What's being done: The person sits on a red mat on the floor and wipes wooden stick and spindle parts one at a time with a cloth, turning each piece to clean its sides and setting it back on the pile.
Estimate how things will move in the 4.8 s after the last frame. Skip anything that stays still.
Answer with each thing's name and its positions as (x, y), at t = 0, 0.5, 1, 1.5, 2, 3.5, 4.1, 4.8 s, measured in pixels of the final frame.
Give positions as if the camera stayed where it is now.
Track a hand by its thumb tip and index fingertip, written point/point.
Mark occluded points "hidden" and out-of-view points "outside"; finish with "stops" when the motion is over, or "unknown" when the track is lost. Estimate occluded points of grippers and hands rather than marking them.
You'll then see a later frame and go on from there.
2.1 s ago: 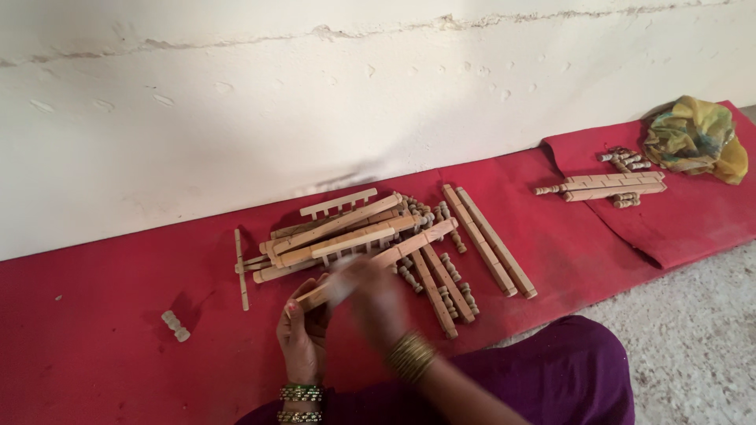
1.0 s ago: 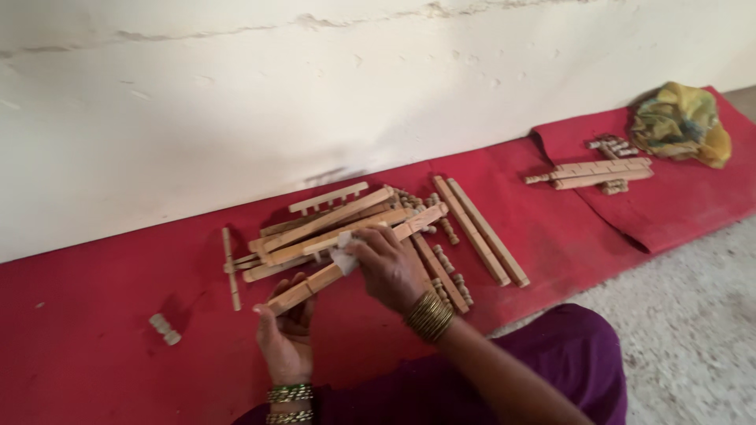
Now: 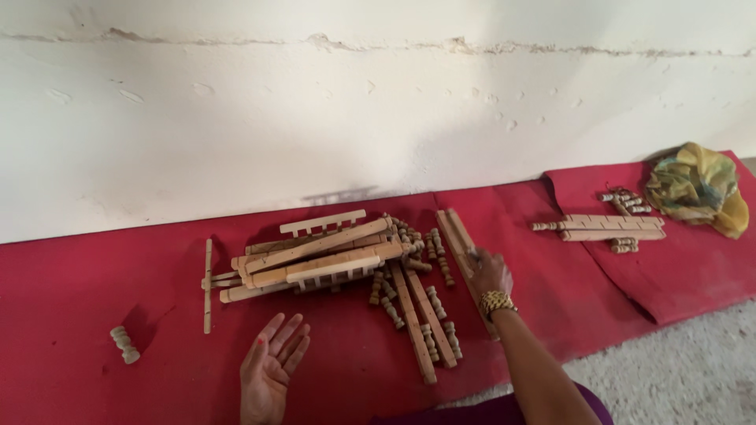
long notched wooden stick: (428, 312) (428, 312) (426, 310) (395, 313) (337, 294) (333, 303) (329, 313) (337, 274)
small grey-white cloth: (475, 254) (415, 276) (404, 287) (391, 300) (376, 316) (369, 273) (410, 259) (421, 235)
left hand: (257, 331)/(279, 317) (259, 331)/(283, 315) (271, 330)/(290, 312) (345, 347)/(353, 328) (317, 350)/(320, 325) (291, 347)/(293, 321) (273, 343)/(284, 317) (261, 292)/(290, 285)
right hand: (472, 261)/(476, 250) (420, 290)/(426, 284) (414, 298)/(425, 295) (397, 298)/(393, 308) (383, 303)/(368, 304) (374, 275)/(362, 264) (412, 255)/(407, 247) (420, 248)/(413, 237)

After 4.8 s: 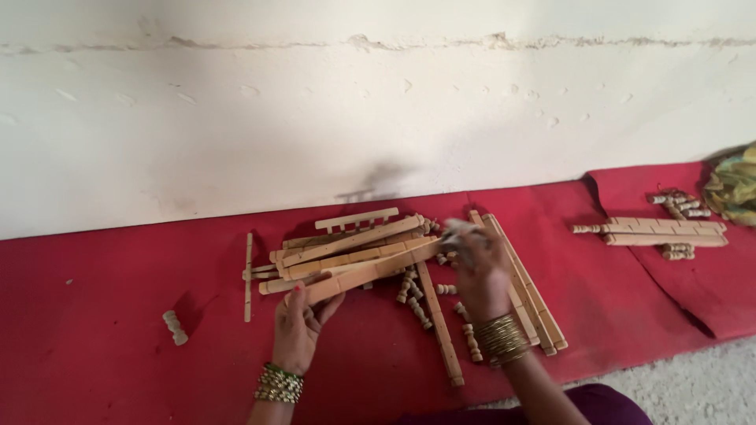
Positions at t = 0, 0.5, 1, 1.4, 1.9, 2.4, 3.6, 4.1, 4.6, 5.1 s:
long notched wooden stick: (372, 270) (381, 279) (390, 285) (387, 263) (374, 272) (376, 266) (388, 271) (377, 265) (369, 267) (399, 274)
small grey-white cloth: (456, 235) (420, 252) (361, 295) (420, 259) (469, 239) (410, 240) (358, 277) (408, 250) (481, 228) (375, 275)
left hand: (299, 286)/(325, 280) (292, 306)/(321, 300) (298, 301)/(328, 297) (302, 261)/(329, 261) (284, 274)/(315, 268) (275, 286)/(300, 282) (267, 290)/(301, 280) (273, 288)/(303, 278) (276, 291)/(304, 280) (295, 298)/(325, 291)
right hand: (454, 248)/(448, 237) (421, 258)/(413, 252) (383, 293)/(375, 286) (433, 263)/(428, 251) (469, 238)/(462, 225) (420, 262)/(403, 243) (372, 292)/(352, 278) (405, 270)/(386, 251) (472, 239)/(448, 222) (393, 292)/(378, 279)

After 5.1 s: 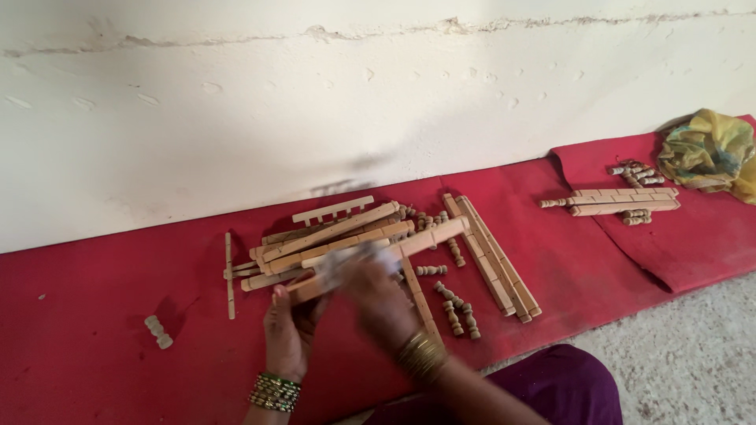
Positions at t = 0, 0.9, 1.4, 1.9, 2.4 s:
long notched wooden stick: (376, 259) (348, 253) (362, 259) stops
small grey-white cloth: (353, 262) (451, 218) (362, 258) (464, 219) (478, 213)
left hand: (275, 291)/(305, 282) (253, 288)/(280, 277) (278, 293)/(299, 283) (268, 284)/(291, 274) (276, 282)/(294, 272)
right hand: (371, 276)/(356, 265) (471, 222)/(463, 218) (366, 271)/(352, 263) (463, 227)/(467, 221) (475, 225)/(477, 220)

